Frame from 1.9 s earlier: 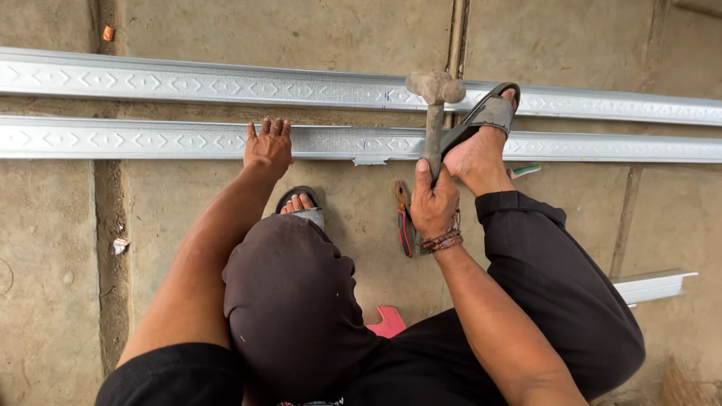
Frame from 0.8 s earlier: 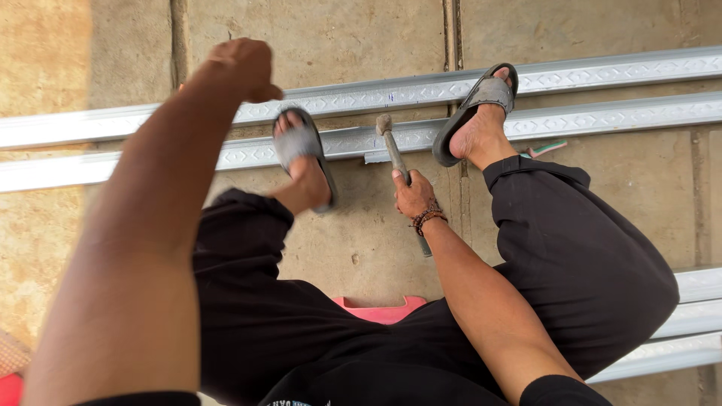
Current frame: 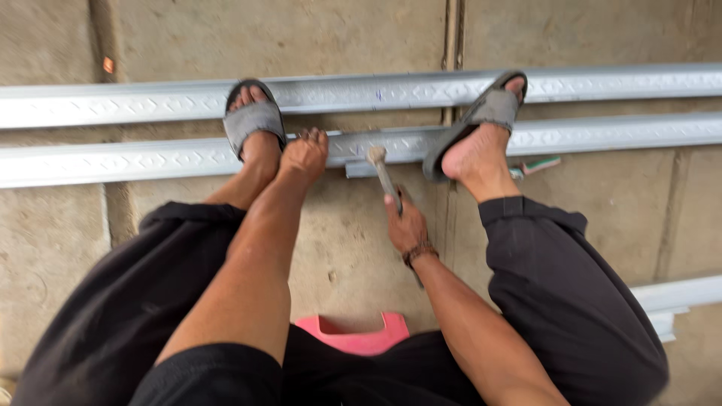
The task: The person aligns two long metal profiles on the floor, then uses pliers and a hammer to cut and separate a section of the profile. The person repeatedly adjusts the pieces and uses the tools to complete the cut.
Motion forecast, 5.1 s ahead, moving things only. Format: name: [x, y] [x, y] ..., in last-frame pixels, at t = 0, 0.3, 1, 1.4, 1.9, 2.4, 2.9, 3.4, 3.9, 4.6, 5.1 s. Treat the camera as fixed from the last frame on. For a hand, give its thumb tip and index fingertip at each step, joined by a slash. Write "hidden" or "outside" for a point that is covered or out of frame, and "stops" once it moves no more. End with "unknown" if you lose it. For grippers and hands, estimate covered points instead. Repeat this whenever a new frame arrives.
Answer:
long silver metal profile with cut tab: [361, 149] [359, 144] [358, 141] [360, 144] [359, 150] [358, 140] [355, 146] [358, 134] [374, 164] [374, 164] [366, 128]
hammer with grey handle: [395, 201] [386, 211] [384, 209] [390, 206] [396, 215] [395, 205] [378, 212] [387, 198] [409, 210] [418, 203] [393, 200]
left hand: [315, 148]/[320, 127] [316, 148]/[318, 132] [317, 148]/[318, 132] [318, 152]/[320, 133] [316, 150]/[319, 133] [314, 145]/[317, 125] [313, 141]/[314, 127] [314, 138]/[316, 130] [322, 176]/[319, 118] [323, 146]/[308, 89] [318, 162]/[314, 113]
right hand: [388, 198]/[394, 211] [386, 210]/[396, 195] [376, 212]/[387, 230] [382, 207]/[393, 219] [391, 216]/[398, 229] [387, 205]/[394, 206] [370, 208]/[388, 229] [379, 203]/[392, 203] [408, 199]/[401, 214] [403, 196]/[412, 195] [383, 197]/[397, 212]

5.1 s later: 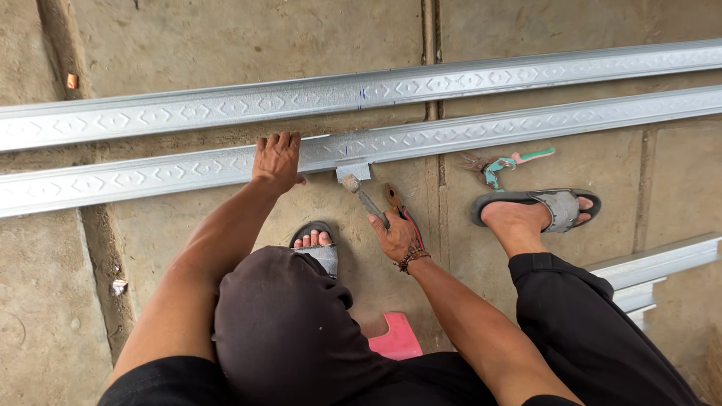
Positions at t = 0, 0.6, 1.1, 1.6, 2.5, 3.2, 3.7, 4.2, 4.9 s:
hammer with grey handle: [382, 219] [375, 222] [378, 214] [391, 217] [397, 218] [382, 203] [383, 206] [403, 225] [404, 240]
left hand: [305, 185]/[297, 136] [304, 185]/[301, 146] [304, 182]/[301, 146] [306, 185]/[303, 148] [305, 185]/[302, 146] [308, 181]/[302, 136] [311, 182]/[303, 141] [310, 178]/[304, 139] [283, 191]/[259, 143]
right hand: [371, 219]/[387, 229] [361, 219]/[379, 226] [366, 212]/[382, 226] [378, 212]/[391, 217] [383, 212]/[393, 218] [370, 203]/[382, 218] [372, 209]/[385, 223] [387, 229]/[398, 235] [395, 249]/[405, 241]

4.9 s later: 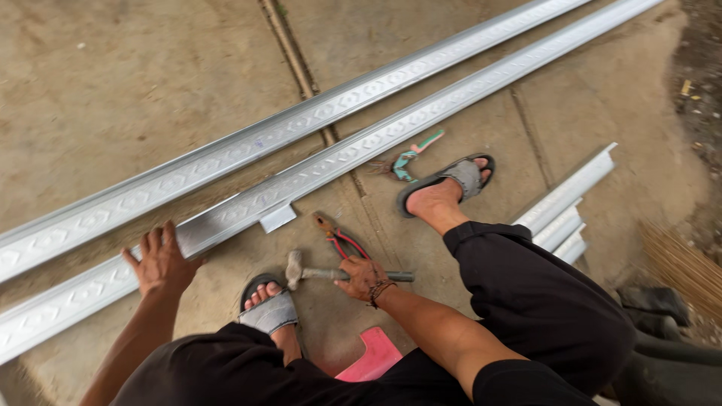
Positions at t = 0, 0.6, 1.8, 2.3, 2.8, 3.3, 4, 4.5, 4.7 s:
long silver metal profile with cut tab: [266, 197] [274, 195] [277, 204] [278, 221] [276, 215] [273, 209] [273, 208] [277, 206] [281, 205]
hammer with grey handle: [338, 274] [343, 269] [343, 269] [343, 269] [343, 269] [335, 266] [350, 243] [316, 182] [317, 170]
green-handled tin snips: [411, 155] [422, 147] hidden hidden hidden [443, 272] stops
left hand: [207, 262]/[168, 222] [201, 265]/[177, 227] [190, 277]/[170, 242] [194, 291]/[179, 258] [200, 254]/[200, 225] [201, 266]/[203, 224] [207, 263]/[204, 229] [209, 262]/[209, 226] [211, 263]/[211, 225]
right hand: [336, 284]/[343, 273] [391, 193]/[401, 165] [391, 163]/[393, 148] [398, 182]/[402, 169] [393, 184]/[400, 171] [349, 277]/[351, 264] [364, 248]/[365, 237] [320, 175]/[331, 165] [329, 168]/[328, 163]

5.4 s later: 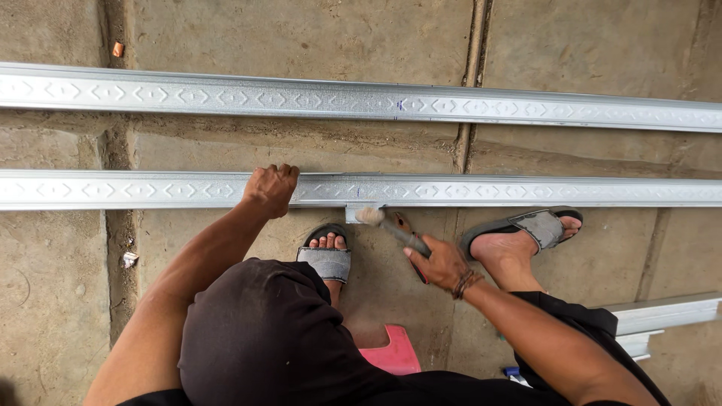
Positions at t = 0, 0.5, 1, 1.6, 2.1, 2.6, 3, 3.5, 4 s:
long silver metal profile with cut tab: [362, 189] [360, 199] [376, 212] stops
hammer with grey handle: [413, 241] [398, 286] [411, 296] stops
red and black pliers: [406, 231] [406, 231] [436, 255] [469, 236] [401, 180] [392, 178] [388, 172] [384, 158] [377, 163]
left hand: [277, 202]/[290, 173] [294, 223]/[288, 184] [279, 171]/[262, 109] [464, 245]/[483, 209] [404, 166]/[406, 152] [387, 168]/[391, 152] [393, 197]/[393, 151] [406, 179]/[393, 130] [395, 156]/[385, 137]
right hand: [408, 253]/[425, 253] [404, 295]/[415, 285] [433, 285]/[455, 257] [455, 281]/[464, 240] [409, 215]/[428, 177] [387, 194]/[399, 176] [383, 181]/[406, 140] [400, 136]/[392, 128] [383, 105]/[381, 105]

